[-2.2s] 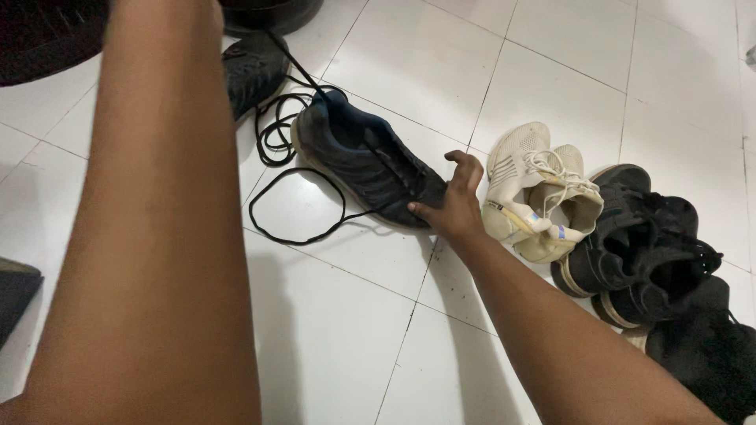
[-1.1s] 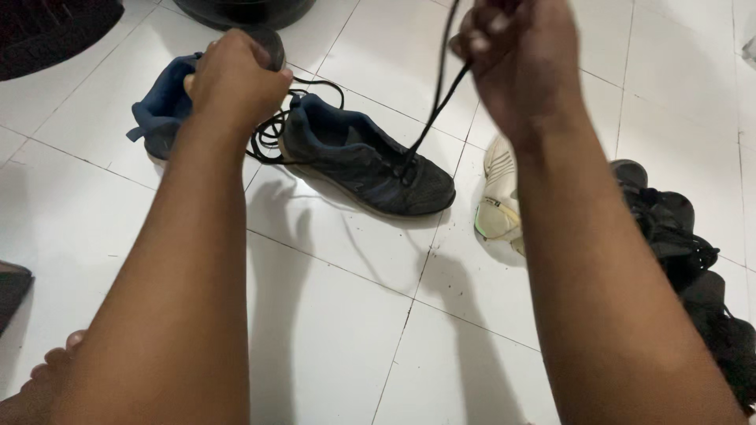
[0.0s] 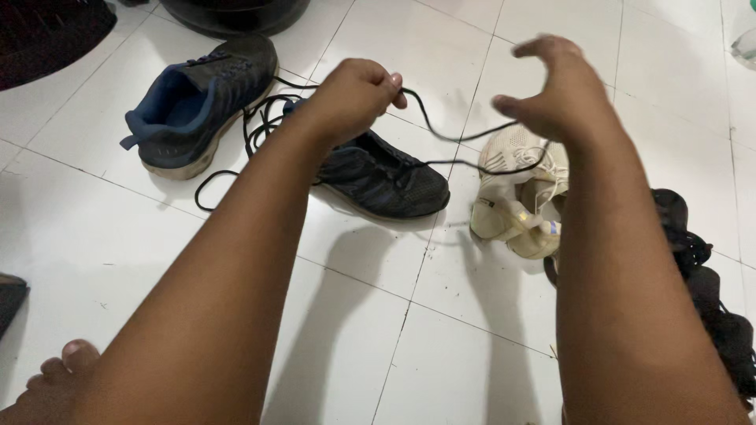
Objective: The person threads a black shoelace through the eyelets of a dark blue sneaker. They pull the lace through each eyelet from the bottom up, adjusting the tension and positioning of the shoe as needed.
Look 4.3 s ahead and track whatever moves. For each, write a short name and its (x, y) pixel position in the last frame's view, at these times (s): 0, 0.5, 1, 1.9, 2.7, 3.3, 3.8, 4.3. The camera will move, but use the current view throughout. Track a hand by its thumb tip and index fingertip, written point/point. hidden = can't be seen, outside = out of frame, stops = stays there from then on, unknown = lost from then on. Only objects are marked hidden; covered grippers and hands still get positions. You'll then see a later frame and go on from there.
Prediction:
dark blue sneaker: (364, 169) (364, 169) (353, 156) (359, 156) (361, 161) stops
black shoelace: (455, 139) (408, 150) (415, 154) (404, 169) (407, 174) stops
left hand: (402, 76)/(401, 104) (380, 123)/(391, 124) (397, 133)/(400, 138) (386, 150)/(388, 154) (388, 156)/(394, 162) stops
right hand: (498, 97)/(519, 48) (414, 147)/(423, 146) (422, 154)/(424, 155) (410, 161)/(416, 157) (419, 170)/(418, 169) (417, 175)/(418, 172) stops

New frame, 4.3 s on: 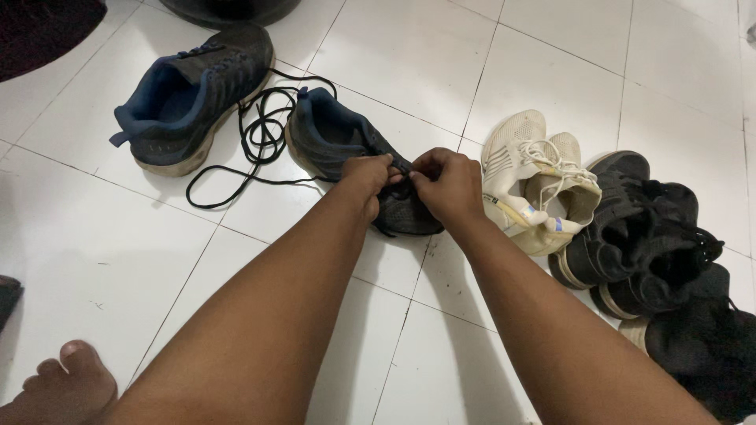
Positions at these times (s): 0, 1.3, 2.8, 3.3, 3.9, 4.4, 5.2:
dark blue sneaker: (364, 158) (365, 164) (369, 173) (381, 177) (379, 178) (380, 173) (387, 149)
black shoelace: (404, 175) (414, 174) (412, 205) (427, 169) (450, 154) (413, 170) (416, 131)
left hand: (389, 156)/(397, 163) (390, 167)/(395, 178) (415, 225)/(391, 187) (405, 230)/(394, 195) (409, 233)/(396, 199) (411, 224)/(397, 185) (416, 189)/(401, 169)
right hand: (414, 176)/(417, 167) (412, 177)/(438, 166) (404, 183)/(404, 190) (459, 108)/(473, 110) (525, 72)/(518, 91) (408, 171)/(417, 180) (430, 117)/(431, 128)

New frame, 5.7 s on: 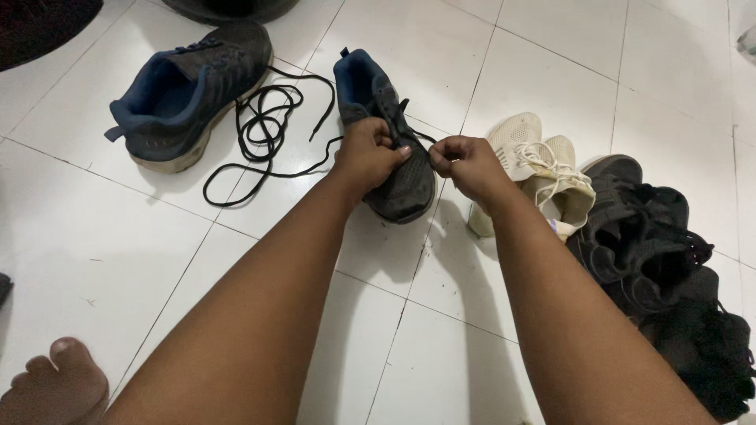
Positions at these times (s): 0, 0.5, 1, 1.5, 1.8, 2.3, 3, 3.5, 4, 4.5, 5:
dark blue sneaker: (384, 132) (324, 78) (377, 111) (362, 113) (372, 138) (383, 169) (381, 167) (384, 169) (389, 161) (381, 160) (383, 157)
black shoelace: (421, 136) (324, 47) (416, 114) (414, 113) (407, 206) (407, 206) (398, 190) (451, 175) (451, 168) (435, 149) (520, 108)
left hand: (410, 151)/(396, 139) (339, 54)/(327, 52) (396, 112)/(389, 109) (390, 125)/(375, 117) (396, 172)/(382, 158) (387, 215)/(379, 188) (378, 232)/(378, 180) (382, 231)/(379, 185) (378, 221)/(373, 164) (380, 217)/(335, 178) (382, 222)/(335, 185)
right hand: (432, 161)/(427, 159) (484, 143)/(477, 160) (434, 124)/(432, 131) (436, 87)/(433, 117) (422, 119)/(434, 139) (450, 95)/(453, 106) (406, 168)/(408, 181) (476, 121)/(481, 152) (408, 174)/(410, 188) (438, 140)/(472, 135) outside

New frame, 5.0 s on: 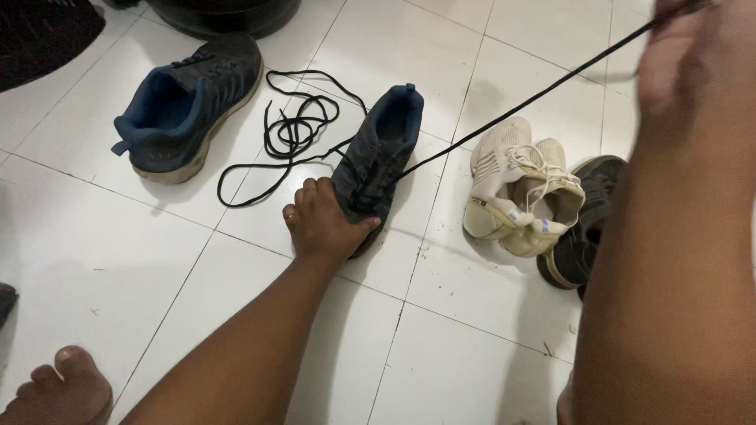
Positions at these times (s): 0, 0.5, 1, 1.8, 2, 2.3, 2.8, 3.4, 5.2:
dark blue sneaker: (377, 163) (374, 177) (374, 177) (378, 168) (375, 163) (369, 163) (358, 168) (359, 169) (366, 174)
black shoelace: (502, 112) (475, 185) (397, 85) (431, 187) (405, 165) (404, 170) (388, 185) (385, 186) (425, 126)
left hand: (377, 225)/(332, 191) (370, 96)/(403, 132) (391, 75)/(402, 97) (358, 200)/(349, 181) (371, 180)/(368, 147) (378, 169)/(372, 156) (373, 174)/(369, 176) (376, 175)/(373, 175) (382, 173)/(382, 172)
right hand: outside (442, 97)/(441, 67) (410, 81)/(416, 85) (406, 157)/(408, 164) (400, 187)/(402, 187) (404, 184)/(408, 180) (388, 191)/(391, 186) (387, 192)/(389, 186) (506, 1)/(512, 7)

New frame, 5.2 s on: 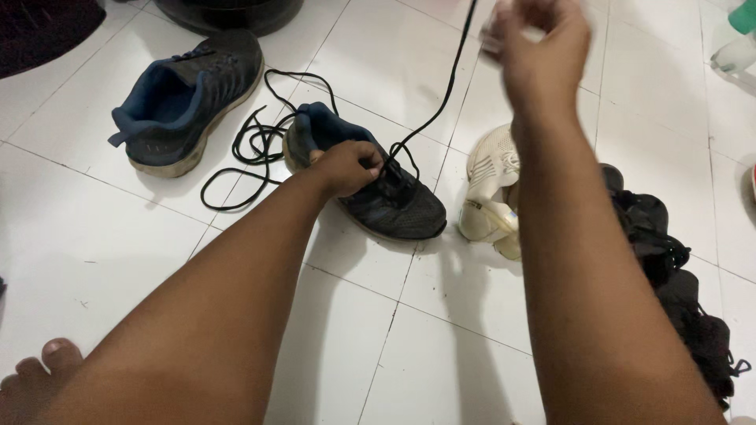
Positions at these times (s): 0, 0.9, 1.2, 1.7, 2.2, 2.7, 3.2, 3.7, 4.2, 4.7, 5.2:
black shoelace: (425, 124) (392, 105) (383, 148) (381, 163) (416, 167) (514, 147) (410, 153) (431, 187) (435, 207) (405, 186) (402, 182)
left hand: (379, 174)/(379, 173) (390, 166)/(386, 162) (381, 151)/(377, 156) (378, 149)/(374, 163) (376, 160)/(371, 170) (377, 160)/(376, 172) (388, 131)/(374, 131) (426, 159)/(423, 168) (397, 154)/(367, 147) (390, 155)/(381, 165) (385, 154)/(375, 165)
right hand: (506, 8)/(512, 14) outside/(417, 0) (397, 157)/(388, 145) (379, 194)/(381, 191) (438, 128)/(439, 104) (594, 26)/(602, 13) (428, 160)/(419, 146) (435, 124)/(419, 139) (435, 148)/(413, 154) (409, 168)/(403, 164) (410, 176)/(411, 172)

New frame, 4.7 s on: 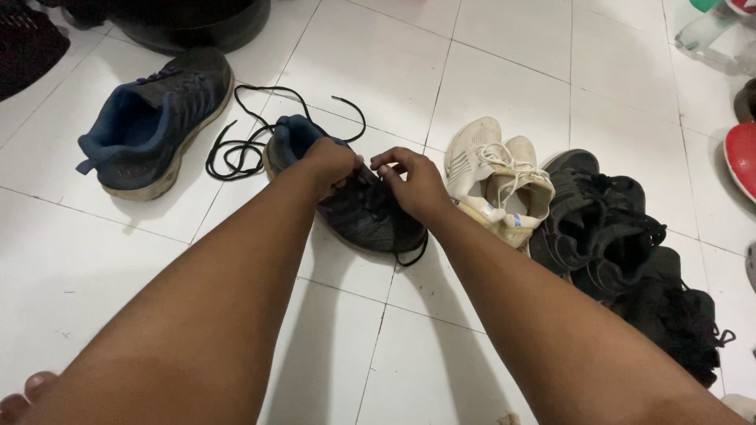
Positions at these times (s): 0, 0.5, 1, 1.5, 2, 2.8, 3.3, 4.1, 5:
dark blue sneaker: (345, 189) (343, 189) (342, 188) (340, 188) (342, 189) (341, 189) (343, 192) (374, 222) (369, 204)
black shoelace: (380, 189) (378, 185) (377, 184) (374, 182) (374, 184) (372, 183) (365, 180) (380, 178) (376, 167)
left hand: (364, 159)/(357, 170) (359, 159)/(350, 170) (357, 157)/(348, 168) (356, 157)/(349, 169) (356, 158)/(347, 168) (357, 160)/(349, 172) (362, 163)/(352, 175) (392, 193)/(389, 193) (373, 149)/(381, 164)
right hand: (382, 171)/(377, 167) (384, 179)/(385, 175) (382, 182)/(383, 178) (380, 182)/(382, 177) (380, 185)/(382, 179) (376, 184)/(380, 177) (367, 182)/(374, 176) (340, 118)/(339, 120) (383, 227)/(396, 178)

